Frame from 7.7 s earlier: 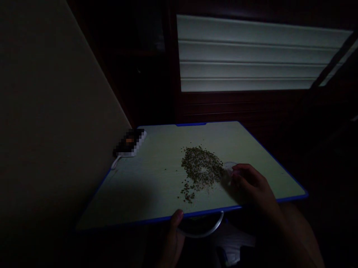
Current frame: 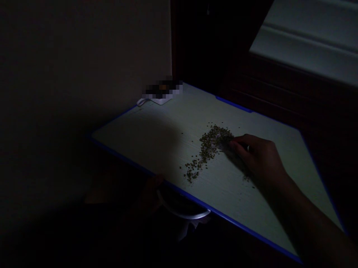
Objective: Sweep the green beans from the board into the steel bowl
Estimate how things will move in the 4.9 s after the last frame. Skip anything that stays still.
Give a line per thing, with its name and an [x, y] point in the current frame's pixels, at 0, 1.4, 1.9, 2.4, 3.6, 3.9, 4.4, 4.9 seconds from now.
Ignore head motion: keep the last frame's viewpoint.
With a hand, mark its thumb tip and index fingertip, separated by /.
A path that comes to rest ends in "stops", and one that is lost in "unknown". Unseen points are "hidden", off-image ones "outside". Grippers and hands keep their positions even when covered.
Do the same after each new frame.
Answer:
clear plastic protractor: [228, 147] [223, 155] [216, 166] [230, 160] [240, 193] [238, 189] [241, 192] [240, 194]
steel bowl: hidden hidden hidden [182, 200] [195, 215] [195, 215] [189, 206] [185, 204]
pile of green beans: [210, 146] [214, 150] [219, 152] [220, 156] [219, 155] stops
right hand: [234, 145]/[230, 145] [229, 157]/[221, 156] [221, 174]/[214, 171] [234, 158]/[226, 159] [237, 179]/[232, 180] [230, 180]/[226, 179] [232, 182]/[232, 183] [235, 182]/[234, 184]

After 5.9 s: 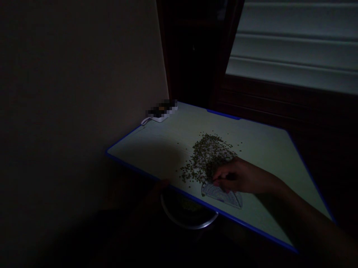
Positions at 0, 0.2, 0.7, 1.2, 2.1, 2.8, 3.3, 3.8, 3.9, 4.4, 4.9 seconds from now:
clear plastic protractor: [222, 194] [220, 197] [219, 199] [221, 191] [209, 187] [210, 181] [207, 195] [213, 181] [215, 178] [213, 181] [212, 181]
left hand: [164, 174]/[170, 170] [165, 175]/[171, 171] [163, 179]/[167, 177] [167, 175]/[174, 173] [165, 170]/[174, 166] stops
right hand: [216, 186]/[216, 188] [214, 189]/[213, 191] [213, 193]/[213, 194] [217, 183]/[214, 184] [205, 179]/[201, 179] [208, 173]/[203, 173] [203, 186]/[199, 188] [210, 171]/[207, 173] [213, 168]/[210, 170] [210, 175]/[206, 177] [210, 177]/[205, 178]

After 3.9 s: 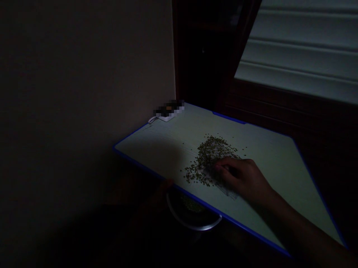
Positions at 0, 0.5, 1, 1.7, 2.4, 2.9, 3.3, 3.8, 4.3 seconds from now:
clear plastic protractor: [220, 181] [218, 183] [217, 183] [218, 188] [215, 187] [213, 186] [211, 188] [206, 189] [204, 189]
right hand: [218, 170]/[215, 172] [216, 178]/[211, 179] [215, 179]/[210, 179] [215, 184]/[209, 183] [212, 182]/[206, 180] [211, 181]/[204, 179] [210, 185]/[202, 181] [208, 189]/[200, 186] [208, 190]/[201, 188]

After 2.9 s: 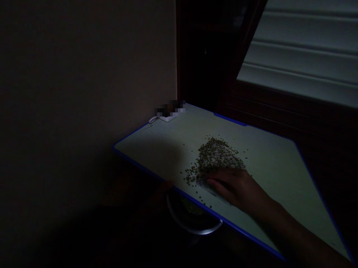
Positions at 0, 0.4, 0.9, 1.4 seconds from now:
clear plastic protractor: [213, 188] [211, 191] [206, 192] [205, 191]
right hand: [211, 184]/[204, 181] [210, 188]/[202, 183] [208, 192]/[200, 188] [208, 193]/[201, 191]

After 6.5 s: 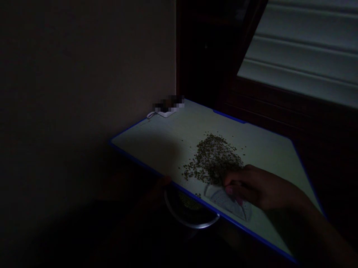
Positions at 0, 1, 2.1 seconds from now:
clear plastic protractor: [228, 202] [226, 193] [210, 195]
right hand: [229, 191]/[230, 197] [227, 185]/[225, 186] [207, 189]/[203, 190]

